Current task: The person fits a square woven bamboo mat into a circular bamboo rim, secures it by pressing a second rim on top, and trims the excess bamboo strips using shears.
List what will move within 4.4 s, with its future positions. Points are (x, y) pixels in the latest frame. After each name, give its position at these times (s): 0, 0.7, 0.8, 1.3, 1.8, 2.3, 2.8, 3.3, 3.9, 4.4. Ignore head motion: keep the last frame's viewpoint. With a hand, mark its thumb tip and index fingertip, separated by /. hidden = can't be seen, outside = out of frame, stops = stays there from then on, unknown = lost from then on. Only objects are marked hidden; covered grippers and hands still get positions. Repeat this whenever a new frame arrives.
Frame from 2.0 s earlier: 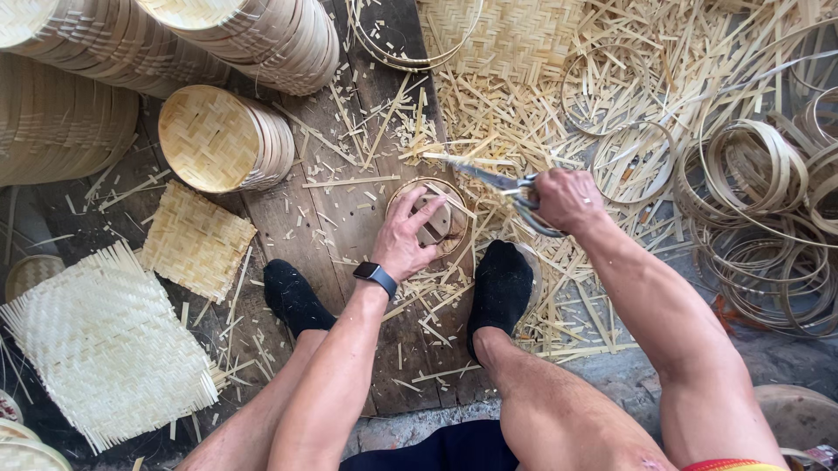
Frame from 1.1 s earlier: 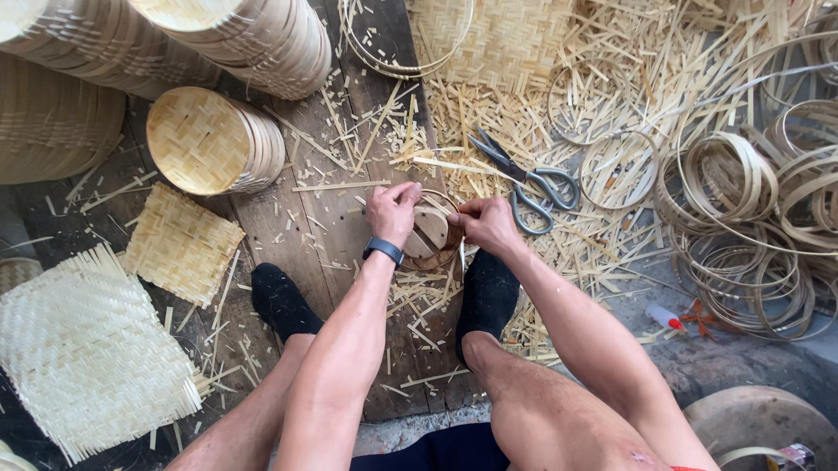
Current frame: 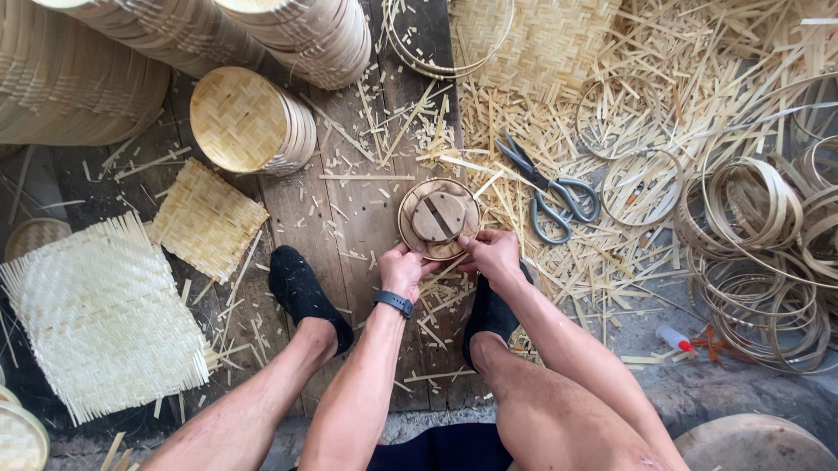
round wooden mold: (439, 216) (462, 225) (470, 229) (478, 251) (474, 249) (477, 248) (431, 230) (419, 228) (419, 228) hidden
round woven bamboo tray: (439, 220) (449, 211) (440, 220) (393, 223) (281, 133) (239, 121) stops
square woven bamboo mat: (208, 220) (208, 220) (208, 220) (208, 220) (208, 220) (208, 220) (208, 220) (207, 215) (177, 208) (416, 233)
left hand: (421, 241)/(426, 239) (431, 216)/(432, 200) (410, 204)/(426, 202) (439, 227)/(407, 202) (308, 196)/(314, 177) (268, 167)/(269, 151) (399, 221)/(389, 212) (256, 249)/(216, 222) (156, 227)/(162, 239) (425, 296)/(418, 266)
right hand: (459, 237)/(463, 244) (442, 242)/(472, 217) (462, 234)/(470, 217) (496, 255)/(481, 241) (495, 250)/(475, 242) (496, 251)/(478, 244) (467, 213)/(455, 222) (479, 237)/(474, 240) (481, 236)/(484, 232) (454, 236)/(459, 230)

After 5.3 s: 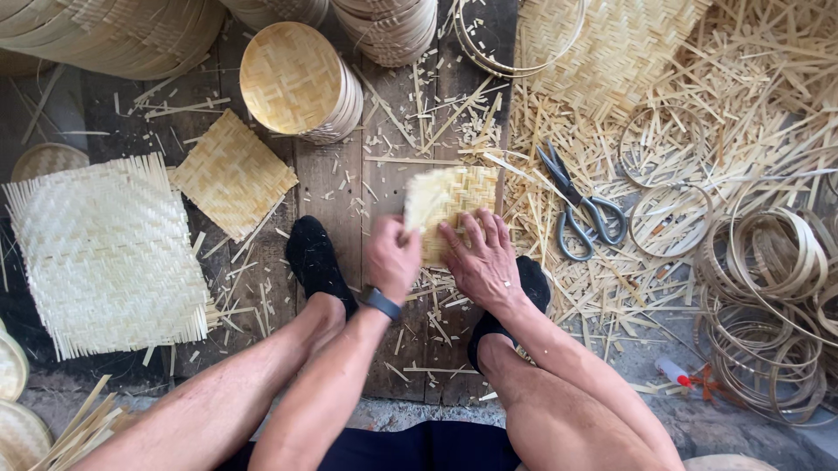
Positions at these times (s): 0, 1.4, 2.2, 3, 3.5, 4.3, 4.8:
square woven bamboo mat: (452, 213) (440, 215) (429, 215) (452, 208) stops
circular bamboo rim: (657, 145) (657, 145) (662, 150) (556, 267) (456, 311) (451, 250) (452, 235)
left hand: (415, 230)/(406, 232) (410, 231)/(402, 229) (401, 227)/(391, 219) (481, 200)/(487, 190) (376, 181)/(403, 241) (401, 179)/(396, 212) (395, 172)/(394, 199)
right hand: (446, 260)/(444, 227) (445, 261)/(439, 229) (618, 194)/(636, 182) (544, 213)/(550, 178) (411, 247)/(411, 227) (495, 195)/(493, 228) (496, 196)/(493, 221)

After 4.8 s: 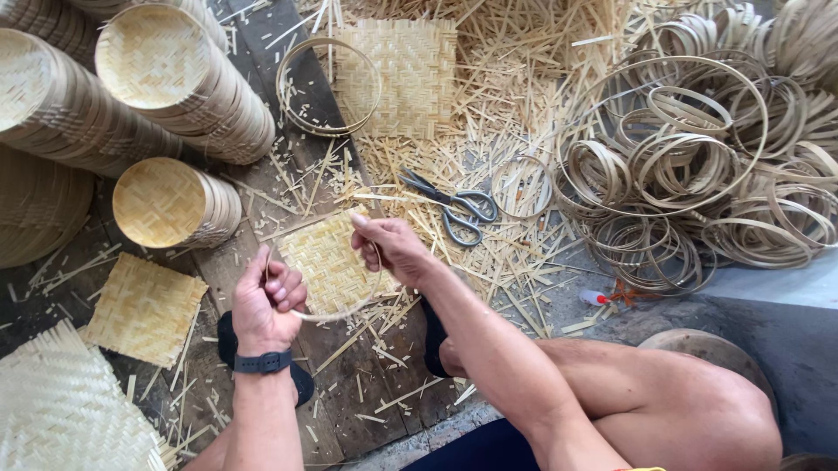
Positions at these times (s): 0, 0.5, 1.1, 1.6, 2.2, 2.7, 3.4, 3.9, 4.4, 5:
square woven bamboo mat: (334, 263) (334, 263) (334, 263) (334, 263) (334, 263) (334, 263) (349, 245) stops
circular bamboo rim: (325, 272) (327, 264) (323, 271) (335, 262) (340, 258) (339, 255) (346, 250) (345, 244) (348, 244) (353, 244)
left hand: (260, 248)/(270, 270) (302, 273)/(295, 270) (306, 280)/(300, 276) (307, 276)/(296, 270) (306, 268)/(296, 265) (306, 267)/(297, 265) (333, 221)/(330, 213) (329, 217)/(326, 215) (331, 219)/(328, 223) (329, 218)/(325, 223)
right hand: (349, 226)/(360, 247) (368, 244)/(370, 233) (372, 248)/(370, 239) (372, 240)/(369, 236) (371, 240)/(371, 235) (370, 238)/(371, 229) (359, 281)/(369, 298) (359, 267)/(366, 280) (365, 227)/(376, 235) (361, 219)/(367, 222)

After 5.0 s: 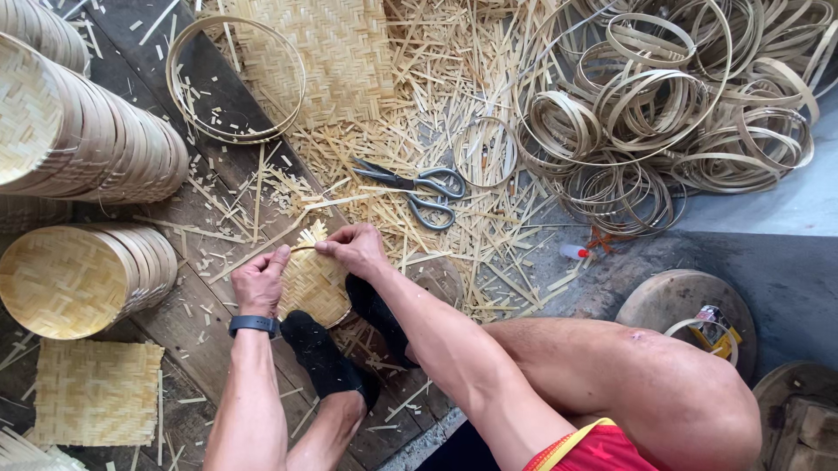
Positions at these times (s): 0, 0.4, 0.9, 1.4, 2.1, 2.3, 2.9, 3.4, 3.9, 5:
metal shears: (412, 187) (412, 187) (412, 187) (412, 187) (406, 182) (402, 191) (423, 222) (388, 242) (384, 226) (383, 222)
round wooden mold: hidden hidden hidden hidden (309, 266) (305, 258) (292, 232) (318, 250) (326, 252) (324, 257)
square woven bamboo mat: (312, 279) (307, 287) (304, 291) (311, 279) (306, 258) (302, 255) (288, 232) (315, 245) (324, 248) (321, 253)
circular bamboo rim: (314, 285) (307, 287) (303, 288) (311, 280) (306, 263) (304, 258) (291, 233) (317, 248) (324, 251) (323, 255)
left hand: (284, 249)/(282, 253) (276, 251)/(246, 246) (264, 293)/(263, 295) (279, 294)/(272, 283) (335, 288)/(305, 258) (338, 267)/(303, 238) (325, 245)/(294, 224) (347, 256)/(299, 237) (348, 266)/(310, 231) (345, 273)/(330, 237)
right hand: (318, 245)/(327, 244) (265, 246)/(275, 242) (251, 271)/(277, 260) (267, 233)/(282, 209) (428, 209)/(435, 181) (430, 215)/(433, 191) (417, 236)/(447, 235) (399, 262)/(420, 236) (406, 239)/(427, 219) (406, 210)/(415, 203)

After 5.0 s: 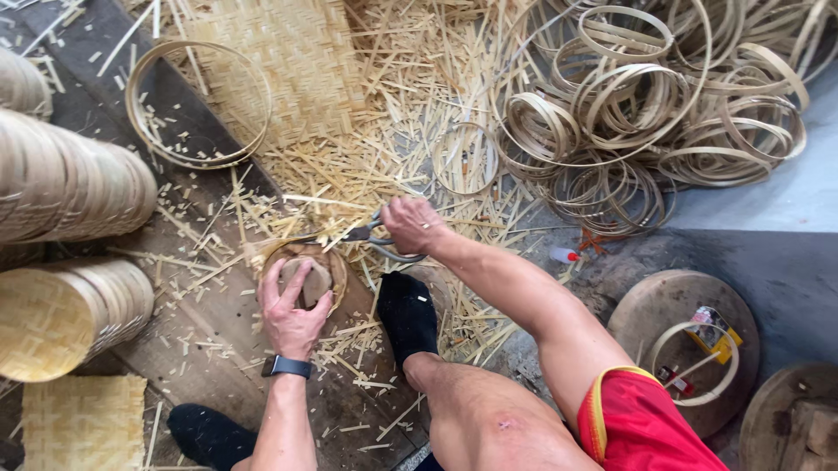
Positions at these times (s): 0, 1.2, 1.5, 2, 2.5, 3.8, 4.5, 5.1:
metal shears: (369, 234) (360, 236) (370, 230) (363, 235) (362, 237) (388, 196) (396, 188) (396, 188)
round wooden mold: (304, 281) (312, 282) (293, 291) (304, 283) (312, 281) (302, 280) (327, 281) (329, 280)
square woven bamboo mat: (301, 276) (308, 280) (288, 288) (300, 281) (307, 280) (301, 281) (323, 280) (327, 280)
circular bamboo rim: (302, 279) (309, 282) (290, 291) (301, 283) (308, 281) (301, 281) (323, 280) (327, 280)
left hand: (327, 294)/(308, 261) (330, 297)/(311, 261) (323, 293)/(273, 274) (332, 283)/(296, 262) (330, 295)/(317, 262) (309, 279)/(270, 260) (288, 255)/(280, 256) (298, 290)/(287, 289)
right hand: (390, 222)/(399, 214) (378, 240)/(386, 215) (380, 237)/(392, 212) (372, 244)/(382, 215) (370, 245)/(384, 213) (398, 218)/(417, 199) (333, 253)/(342, 249) (353, 264)/(359, 264)

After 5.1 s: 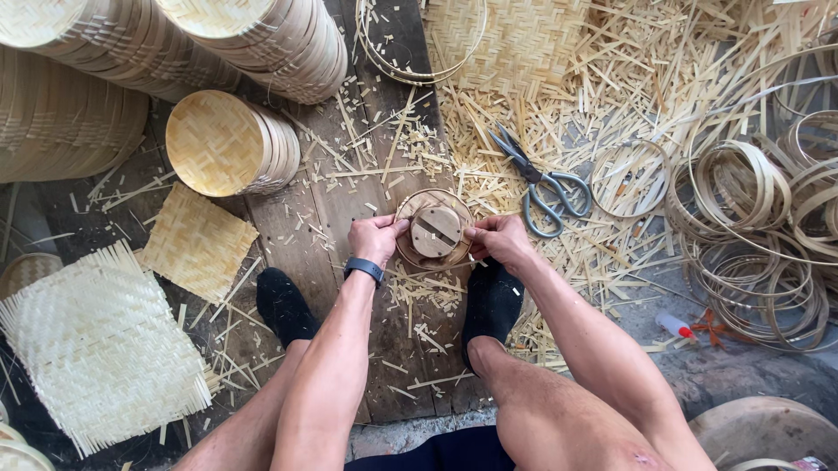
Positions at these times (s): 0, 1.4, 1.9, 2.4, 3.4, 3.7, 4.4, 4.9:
round wooden mold: (435, 230) (434, 231) (439, 243) (459, 256) (454, 260) (452, 257) (423, 237) (404, 225)
square woven bamboo mat: (433, 229) (422, 216) (398, 230) (380, 235) (376, 199) (240, 158) (206, 142) (206, 142)
circular bamboo rim: (433, 229) (422, 216) (398, 230) (380, 235) (376, 199) (240, 158) (206, 142) (206, 142)
left hand: (405, 224)/(394, 217) (406, 225)/(409, 202) (357, 210)/(377, 206) (342, 245)/(332, 240) (395, 236)/(398, 224) (259, 228)/(267, 209) (387, 241)/(391, 234) (263, 247)/(225, 224)
right hand: (466, 229)/(469, 232) (413, 253)/(446, 224) (429, 254)/(441, 233) (475, 264)/(453, 259) (463, 270)/(450, 252) (464, 265)/(447, 256) (447, 244)/(422, 227) (441, 240)/(440, 238)

